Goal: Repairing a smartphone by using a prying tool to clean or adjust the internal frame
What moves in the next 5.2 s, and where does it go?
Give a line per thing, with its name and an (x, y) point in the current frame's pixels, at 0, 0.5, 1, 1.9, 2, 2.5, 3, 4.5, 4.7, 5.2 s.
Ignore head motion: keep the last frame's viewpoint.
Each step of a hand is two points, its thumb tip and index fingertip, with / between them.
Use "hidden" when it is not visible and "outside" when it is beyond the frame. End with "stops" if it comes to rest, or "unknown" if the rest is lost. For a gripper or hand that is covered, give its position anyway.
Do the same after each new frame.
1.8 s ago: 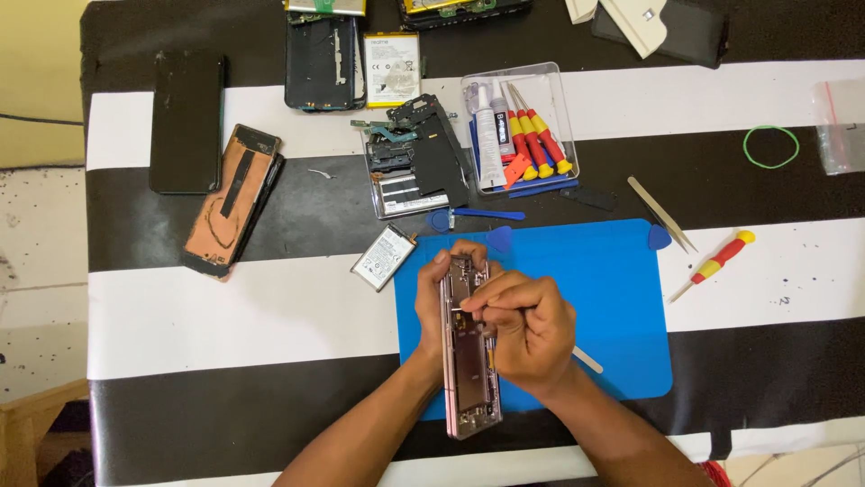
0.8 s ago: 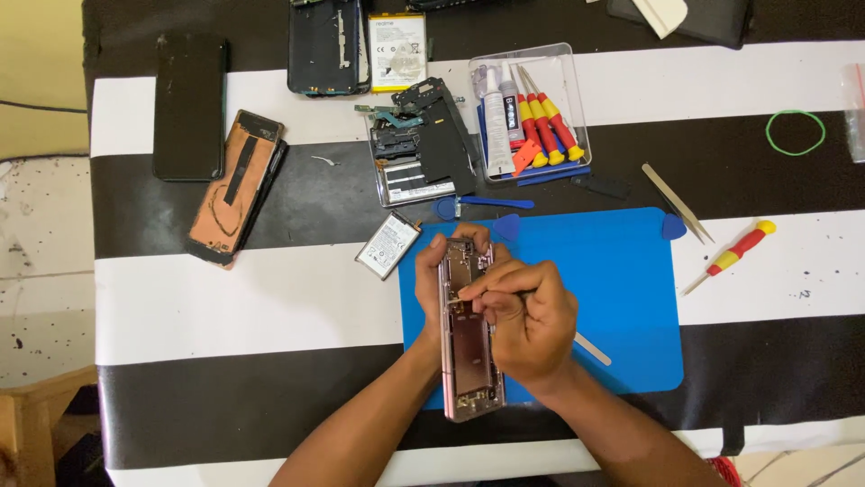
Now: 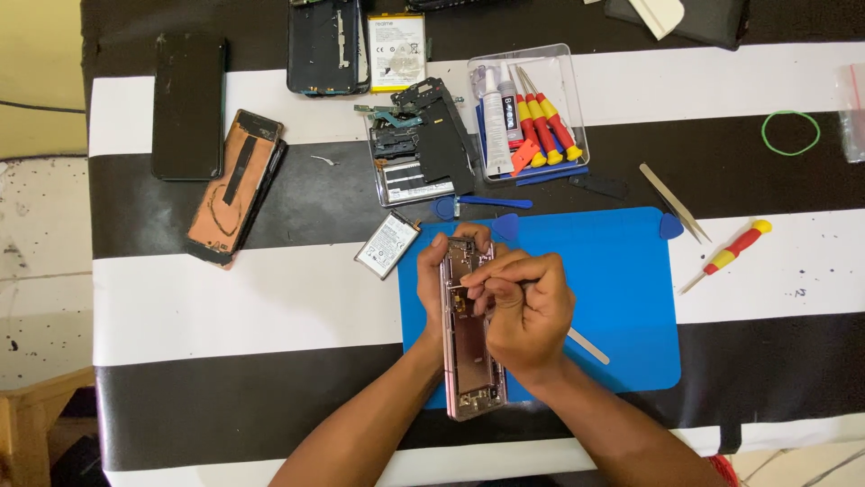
pink smartphone frame: (472, 327) (473, 327) (465, 320) (457, 306) (454, 304) (461, 303) (435, 293) (486, 254) stops
thin black-handled metal prying tool: (506, 283) (507, 282) (500, 319) (489, 347) (487, 352) (519, 283) (507, 334) (502, 258) stops
left hand: (440, 233)/(479, 247) (441, 230)/(481, 247) (437, 219)/(477, 234) (430, 215)/(469, 233) (425, 214)/(464, 230) (413, 214)/(461, 220) (353, 218)/(407, 198) (449, 172)/(496, 229) (449, 173)/(497, 226) (445, 179)/(496, 222)
right hand: (500, 273)/(497, 279) (500, 277)/(499, 283) (490, 317)/(487, 324) (477, 343)/(477, 345) (475, 346)/(476, 349) (524, 263)/(516, 259) (482, 331)/(471, 327) (493, 251)/(513, 249) (492, 256)/(503, 258) (493, 257)/(505, 259)

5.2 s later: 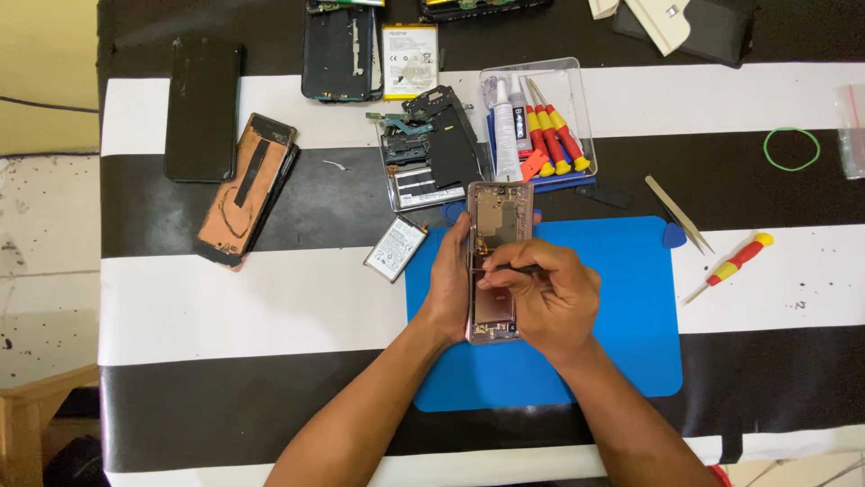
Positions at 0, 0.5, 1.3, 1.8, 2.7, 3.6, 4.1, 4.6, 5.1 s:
pink smartphone frame: (499, 262) (502, 265) (482, 255) stops
thin black-handled metal prying tool: (514, 269) (518, 271) (505, 288) (507, 292) (503, 304) hidden hidden hidden hidden
left hand: (459, 185)/(508, 229) (459, 190)/(509, 225) (436, 201)/(508, 218) (438, 207)/(518, 214) (441, 213)/(523, 215) (440, 207)/(520, 211) (436, 205)/(522, 212) (437, 202)/(520, 206) (443, 201)/(527, 219)
right hand: (503, 264)/(515, 265) (499, 257)/(510, 263) (476, 279)/(483, 287) (479, 281)/(488, 292) (471, 296)/(477, 308) (473, 299)/(472, 311) (469, 303)/(470, 321) stops

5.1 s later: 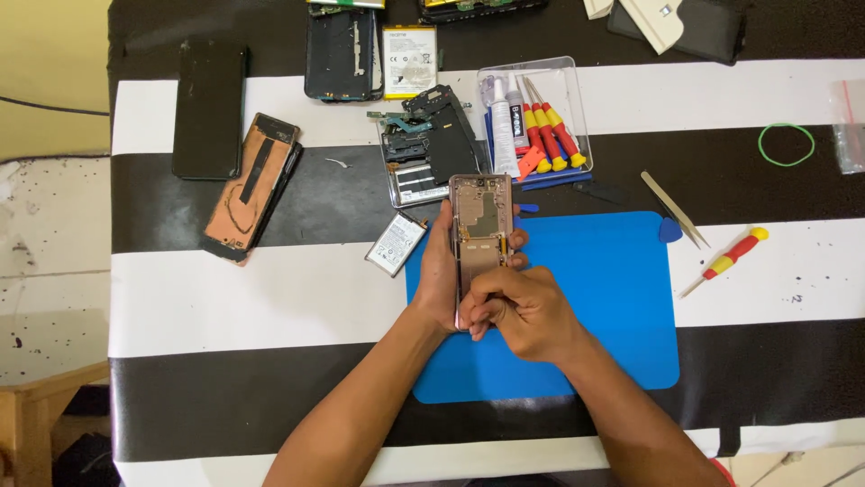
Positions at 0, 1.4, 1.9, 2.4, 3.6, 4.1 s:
pink smartphone frame: (482, 252) (520, 305) (444, 235) (440, 229) (449, 229) (449, 230)
thin black-handled metal prying tool: hidden (652, 238) (519, 322) (517, 339) (513, 328) (507, 325)
left hand: (442, 198)/(524, 215) (434, 244)/(587, 225) (391, 214)/(465, 179) (385, 207)/(461, 171) (391, 202)/(469, 169) (390, 201)/(470, 170)
right hand: (468, 300)/(474, 314) (673, 224)/(676, 223) (484, 329)/(472, 260) (477, 341)/(454, 323) (484, 321)/(447, 293) (478, 319)/(446, 296)

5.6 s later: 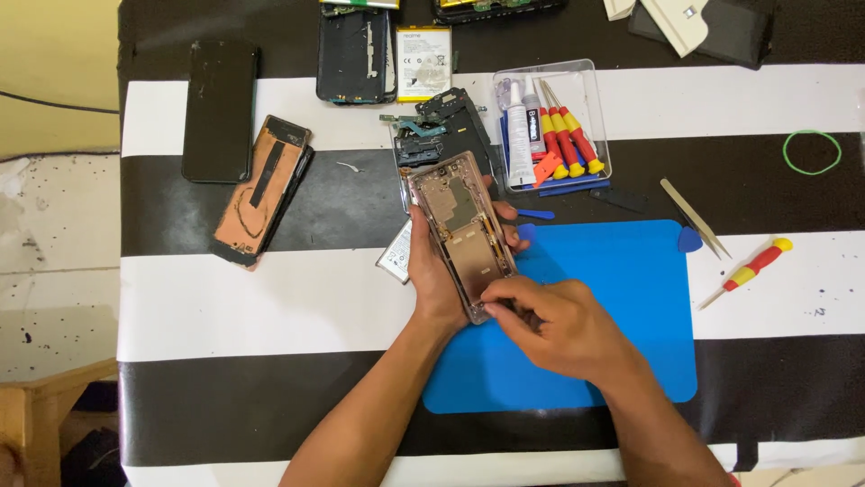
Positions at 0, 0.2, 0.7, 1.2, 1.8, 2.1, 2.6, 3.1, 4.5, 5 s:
thin black-handled metal prying tool: (527, 315) (518, 318) (522, 303) (501, 317) (504, 314) (505, 308) (525, 295) (590, 287) (505, 274) (506, 294)
left hand: (409, 208)/(490, 177) (417, 210)/(496, 180) (414, 213)/(495, 180) (413, 215)/(489, 180) (412, 216)/(487, 180) (407, 215)/(483, 180) (405, 216)/(481, 178) (408, 210)/(488, 176) (410, 214)/(490, 179) (400, 218)/(472, 180)
right hand: (496, 308)/(475, 295) (485, 311)/(483, 299) (493, 294)/(491, 289) (477, 307)/(480, 307) (478, 309)/(477, 304) (482, 307)/(479, 305) (501, 285)/(505, 280) (573, 255)/(569, 257) (479, 271)/(479, 271) (469, 288)/(488, 301)

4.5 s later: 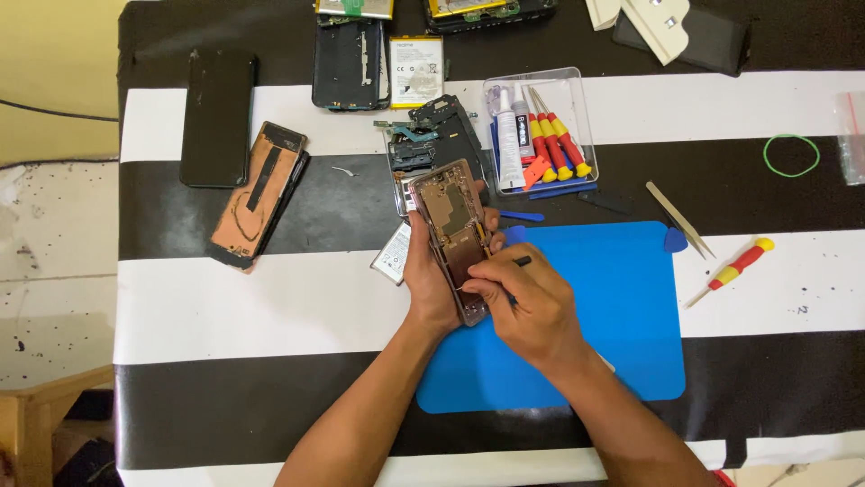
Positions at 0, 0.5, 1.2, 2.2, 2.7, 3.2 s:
thin black-handled metal prying tool: (495, 273) (496, 294) (501, 300) (506, 302) (510, 303) (519, 295)
left hand: (403, 217)/(480, 183) (394, 221)/(464, 184) (391, 220)/(460, 182) (392, 221)/(460, 181) (396, 220)/(466, 183) (396, 222)/(468, 183)
right hand: (470, 270)/(470, 270) (461, 288)/(479, 300) (468, 298)/(487, 307) (472, 306)/(491, 315) (481, 310)/(499, 313) (492, 302)/(505, 308)

